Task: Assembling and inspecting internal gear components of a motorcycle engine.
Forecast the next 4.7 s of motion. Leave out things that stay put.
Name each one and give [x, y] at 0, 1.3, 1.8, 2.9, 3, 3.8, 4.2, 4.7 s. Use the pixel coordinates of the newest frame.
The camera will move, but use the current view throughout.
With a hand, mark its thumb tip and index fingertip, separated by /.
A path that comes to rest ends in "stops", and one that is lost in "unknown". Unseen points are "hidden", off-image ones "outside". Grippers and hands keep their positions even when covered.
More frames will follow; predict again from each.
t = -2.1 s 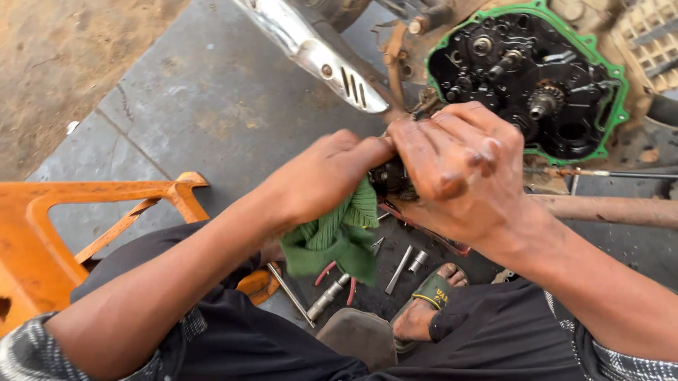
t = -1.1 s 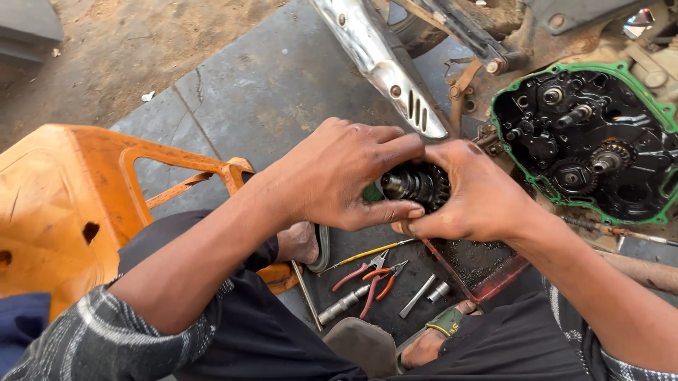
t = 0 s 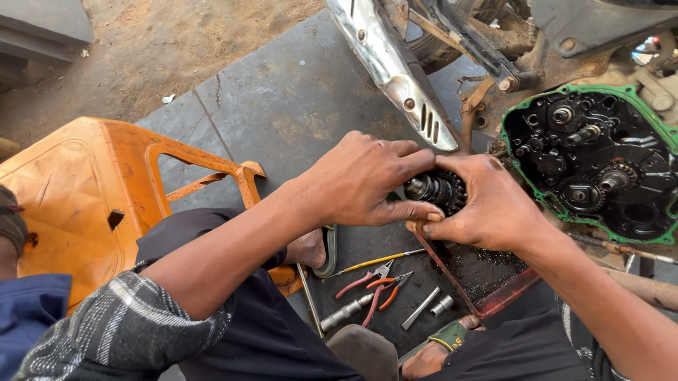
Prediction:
black geared shaft assembly: [436, 190] [429, 177] [422, 183] [426, 187] [422, 193] [419, 193] [419, 184] [412, 187]
green cloth rag: [394, 196] hidden [361, 221] [384, 194] [382, 197] [381, 202] [361, 217] [356, 226]
left hand: [434, 220]/[420, 169] [438, 193]/[421, 158] [429, 171]/[412, 169] [421, 218]/[426, 164] [414, 221]/[422, 173] [412, 214]/[405, 181] [416, 188]/[408, 176] [411, 165]/[388, 181]
right hand: [419, 227]/[423, 188] [418, 209]/[420, 166] [407, 203]/[423, 160] [411, 225]/[404, 181] [411, 236]/[404, 197] [411, 231]/[405, 191] [407, 213]/[419, 170] [406, 196]/[425, 167]

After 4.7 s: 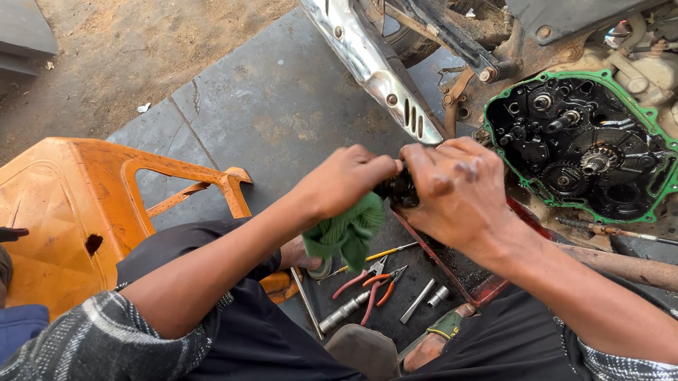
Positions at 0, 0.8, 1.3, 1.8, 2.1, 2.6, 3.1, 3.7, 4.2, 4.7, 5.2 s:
black geared shaft assembly: [398, 187] [407, 182] [405, 185] [410, 178] [411, 177] [415, 179] [426, 187] [530, 230] [579, 302] [583, 345] [546, 315]
green cloth rag: [345, 230] hidden hidden hidden [299, 156] hidden hidden hidden hidden [521, 315] [501, 294]
left hand: [396, 165]/[375, 182] [389, 216]/[398, 161] [394, 217]/[399, 164] [401, 206]/[394, 158] [400, 201]/[389, 159] [409, 199]/[389, 169] [431, 204]/[403, 182] [532, 252]/[514, 211] [571, 327]/[572, 265] [571, 370]/[576, 310] [557, 345]/[559, 289]
right hand: [393, 196]/[411, 167] [400, 230]/[397, 208] [397, 231]/[397, 209] [397, 227]/[407, 205] [395, 224]/[401, 197] [394, 228]/[396, 185] [406, 233]/[415, 182] [495, 263]/[511, 204] [536, 338]/[572, 266] outside/[560, 312] [513, 367]/[546, 278]

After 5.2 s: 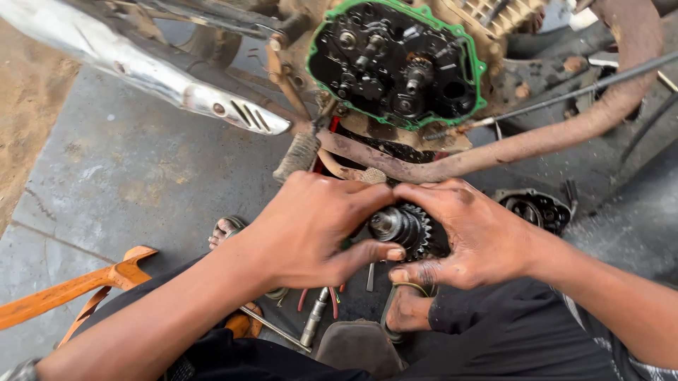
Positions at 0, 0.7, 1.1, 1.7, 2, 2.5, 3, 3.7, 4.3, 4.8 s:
black geared shaft assembly: [404, 230] [412, 213] [403, 213] [411, 211] [418, 257] [416, 282] [409, 275] [402, 254] [401, 251] [400, 248]
green cloth rag: [346, 246] hidden hidden [340, 276] [303, 195] [303, 198] [303, 201] [278, 214] hidden hidden
left hand: [400, 261]/[391, 208] [402, 236]/[385, 197] [406, 230]/[393, 195] [413, 233]/[386, 187] [388, 291]/[396, 219] [394, 323]/[380, 257] [394, 309]/[375, 251] [397, 276]/[369, 239] [401, 272]/[368, 241] [398, 264]/[368, 243]
right hand: [412, 283]/[404, 192] [404, 257]/[406, 187] [399, 251]/[400, 182] [401, 249]/[406, 178] [424, 305]/[416, 208] [407, 340]/[403, 254] [398, 325]/[401, 257] [400, 289]/[404, 228] [402, 279]/[407, 216] [402, 284]/[406, 221]

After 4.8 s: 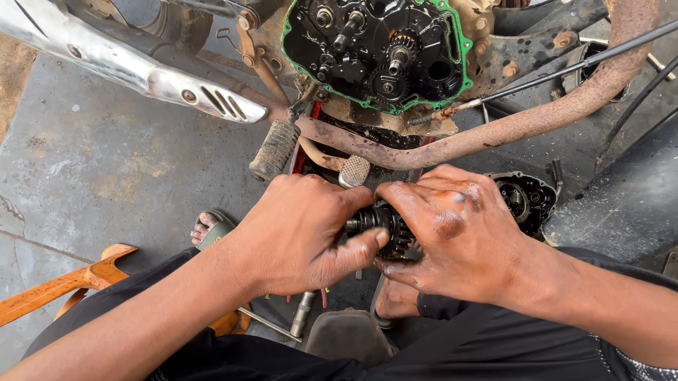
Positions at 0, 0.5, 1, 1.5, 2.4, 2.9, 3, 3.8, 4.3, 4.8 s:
black geared shaft assembly: [381, 224] [378, 223] [377, 220] [380, 221] [373, 223] [395, 207] [393, 212] [385, 205] [378, 198] [390, 194]
green cloth rag: hidden hidden [313, 278] [316, 276] [302, 275] hidden hidden hidden [311, 256] [258, 167]
left hand: [380, 240]/[349, 222] [384, 240]/[357, 217] [381, 231]/[358, 219] [382, 223]/[362, 216] [374, 192]/[346, 241] [391, 236]/[363, 192] [389, 241]/[364, 197] [380, 235]/[358, 204] [376, 183]/[355, 206] [379, 226]/[368, 175]
right hand: [385, 261]/[386, 196] [389, 256]/[387, 192] [386, 256]/[384, 188] [386, 251]/[383, 184] [396, 249]/[384, 175] [397, 256]/[391, 192] [399, 264]/[387, 202] [400, 249]/[377, 217] [376, 225]/[382, 156] [394, 236]/[375, 204]

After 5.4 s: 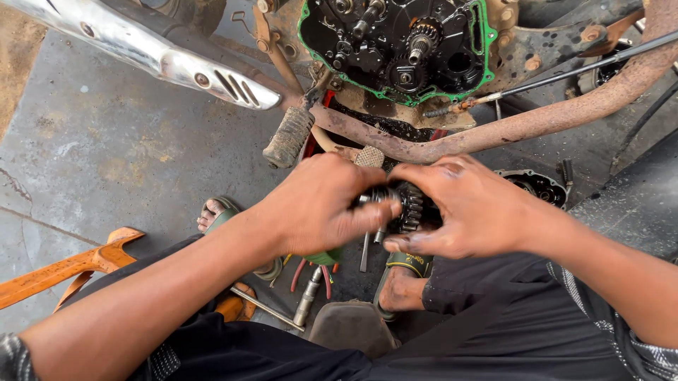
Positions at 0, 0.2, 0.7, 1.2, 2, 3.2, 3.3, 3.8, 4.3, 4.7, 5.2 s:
black geared shaft assembly: [400, 205] [395, 200] [411, 196] [403, 191] [406, 217] [403, 188] [398, 191] [412, 217] [405, 172] [420, 195] [412, 166]
green cloth rag: [321, 256] [317, 250] [288, 142] [323, 248] [301, 149] [316, 250] [324, 261] [306, 151] [279, 160] [302, 153] [278, 151]
left hand: [392, 208]/[380, 196] [389, 182]/[370, 205] [396, 230]/[395, 162] [397, 191]/[372, 195] [393, 248]/[382, 193] [394, 181]/[369, 196] [393, 173]/[372, 204] [404, 244]/[394, 191] [405, 189]/[384, 155] [413, 220]/[398, 181] [402, 201]/[386, 151]
right hand: [394, 253]/[389, 187] [392, 234]/[399, 172] [428, 233]/[408, 219] [394, 232]/[396, 171] [419, 254]/[404, 227] [397, 225]/[398, 164] [397, 214]/[400, 146] [430, 251]/[396, 218] [404, 218]/[402, 162] [424, 244]/[406, 210] [408, 209]/[407, 153]

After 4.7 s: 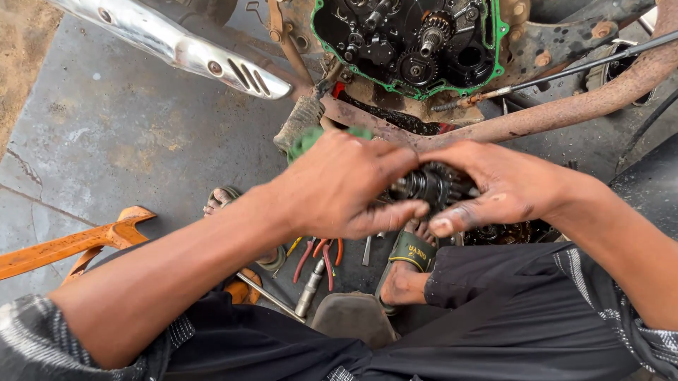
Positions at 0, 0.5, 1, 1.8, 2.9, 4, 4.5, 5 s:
black geared shaft assembly: [428, 186] [421, 159] [399, 185] [410, 171] [407, 168] [410, 188] [401, 174] [409, 204]
green cloth rag: [314, 141] [290, 139] [341, 222] [321, 228] [347, 229] [298, 149] [304, 151] [310, 153]
left hand: [421, 210]/[406, 172] [411, 192]/[396, 143] [394, 149]/[381, 175] [403, 169]/[399, 161] [403, 174]/[387, 163] [403, 208]/[388, 174] [398, 174]/[398, 150] [401, 221]/[384, 186]
right hand: [430, 235]/[414, 202] [415, 201]/[416, 147] [414, 219]/[410, 149] [406, 200]/[411, 134] [408, 206]/[405, 136] [417, 224]/[395, 162] [399, 206]/[402, 139] [421, 213]/[404, 206]

